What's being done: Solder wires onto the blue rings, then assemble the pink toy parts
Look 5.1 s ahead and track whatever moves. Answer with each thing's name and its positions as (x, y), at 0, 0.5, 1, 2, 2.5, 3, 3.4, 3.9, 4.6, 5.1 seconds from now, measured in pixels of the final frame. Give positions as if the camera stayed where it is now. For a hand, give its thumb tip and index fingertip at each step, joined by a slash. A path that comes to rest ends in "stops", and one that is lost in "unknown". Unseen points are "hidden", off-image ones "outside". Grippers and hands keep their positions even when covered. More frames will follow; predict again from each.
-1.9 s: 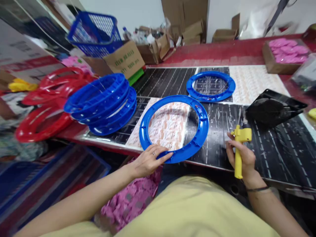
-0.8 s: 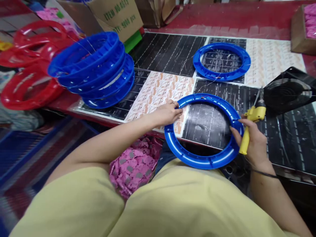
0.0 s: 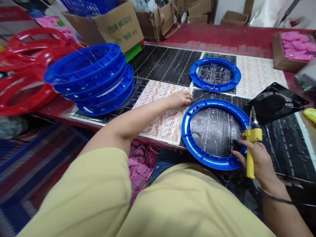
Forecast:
blue plastic ring: (218, 134) (213, 137) (219, 140) (208, 133) (180, 132) (174, 125) stops
yellow soldering gun: (251, 142) (244, 152) (254, 157) (249, 123) (230, 148) (217, 133) (220, 133) (250, 149) (226, 143) (224, 142)
left hand: (187, 106)/(188, 107) (185, 111)/(188, 111) (193, 111)/(193, 111) (200, 102)/(200, 102) (203, 103)/(205, 104) (198, 110)/(199, 110) (201, 114)/(201, 113) (203, 114)/(204, 113) stops
right hand: (233, 150)/(238, 142) (228, 154)/(230, 150) (238, 158)/(239, 153) (233, 132)/(237, 123) (218, 154)/(220, 147) (205, 142)/(207, 134) (208, 138)/(209, 134) (240, 147)/(252, 132) (218, 142)/(225, 133) (215, 143)/(220, 142)

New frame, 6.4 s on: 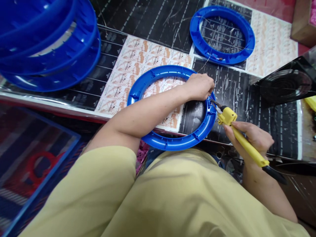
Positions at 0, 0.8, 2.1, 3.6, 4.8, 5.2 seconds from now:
blue plastic ring: (171, 108) (171, 108) (172, 113) (181, 111) (157, 127) (19, 105)
yellow soldering gun: (236, 129) (254, 127) (248, 117) (249, 117) (255, 93) (253, 79)
left hand: (207, 93)/(209, 94) (205, 93)/(209, 93) (205, 95)/(205, 96) (172, 119)/(182, 117) (139, 157)/(153, 151) (18, 191)/(7, 169)
right hand: (226, 127)/(231, 128) (243, 126)/(257, 114) (234, 119)/(235, 114) (235, 119)/(237, 115) (228, 104)/(233, 95) (234, 92)/(234, 79)

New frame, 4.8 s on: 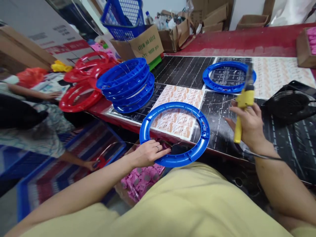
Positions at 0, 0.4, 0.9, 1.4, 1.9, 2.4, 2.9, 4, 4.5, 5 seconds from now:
blue plastic ring: (174, 134) (127, 114) (121, 89) (116, 69) (120, 69) stops
blue plastic ring: (229, 77) (229, 77) (229, 77) (229, 77) (227, 77) (212, 77) (179, 82) (220, 131) (214, 137) (211, 136)
yellow soldering gun: (243, 107) (239, 98) (228, 123) (228, 126) (247, 127) (248, 127) (263, 132) (257, 113) (249, 120) (244, 128)
left hand: (160, 152)/(169, 150) (114, 148)/(117, 134) unknown
right hand: (225, 117)/(226, 109) (226, 107)/(228, 100) (218, 129)/(217, 119) (218, 130)/(216, 125) (236, 129)/(235, 124) (237, 129)/(236, 122) (241, 134)/(248, 128) (236, 121)/(246, 113) (233, 129)/(237, 120) (231, 136)/(234, 129)

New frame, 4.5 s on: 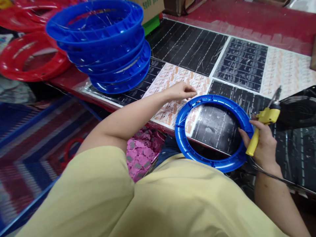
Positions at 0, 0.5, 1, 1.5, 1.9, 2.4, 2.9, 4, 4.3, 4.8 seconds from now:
blue plastic ring: (214, 133) (213, 133) (209, 132) (208, 129) (210, 129) (207, 127) (203, 126) (201, 124) stops
yellow soldering gun: (261, 124) (253, 131) (260, 135) (242, 120) (252, 131) (245, 125) (272, 134) (253, 123) (255, 122) (255, 121)
left hand: (195, 96)/(196, 98) (198, 93)/(200, 95) (205, 95)/(205, 95) (206, 94)/(209, 95) (215, 97)/(215, 97) (219, 98)/(221, 98) (217, 102)/(218, 103) stops
right hand: (241, 130)/(248, 122) (236, 137)/(241, 131) (238, 140)/(243, 131) (233, 127)/(233, 118) (234, 133)/(238, 126) (233, 127)/(235, 121) (252, 135)/(260, 121) (244, 123)/(246, 122) stops

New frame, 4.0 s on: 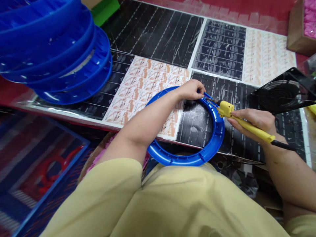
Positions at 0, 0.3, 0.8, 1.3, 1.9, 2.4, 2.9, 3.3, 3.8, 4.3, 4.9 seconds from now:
yellow soldering gun: (238, 118) (239, 117) (239, 116) (245, 118) (243, 116) (238, 117) (237, 116) (245, 118) (239, 119) stops
right hand: (229, 120)/(231, 118) (229, 119)/(231, 118) (229, 119)/(232, 117) (234, 118)/(239, 114) (231, 116)/(235, 103) (229, 117)/(233, 115) (227, 120)/(231, 118) (235, 118)/(240, 117) (228, 120)/(232, 119) stops

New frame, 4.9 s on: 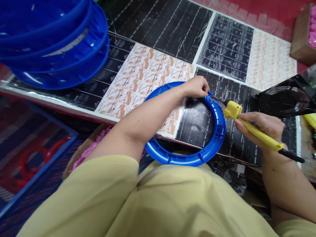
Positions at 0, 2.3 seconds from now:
yellow soldering gun: (245, 122) outside
left hand: (204, 95)/(205, 97) (144, 105)/(145, 101)
right hand: (233, 122)/(236, 122) outside/(297, 145)

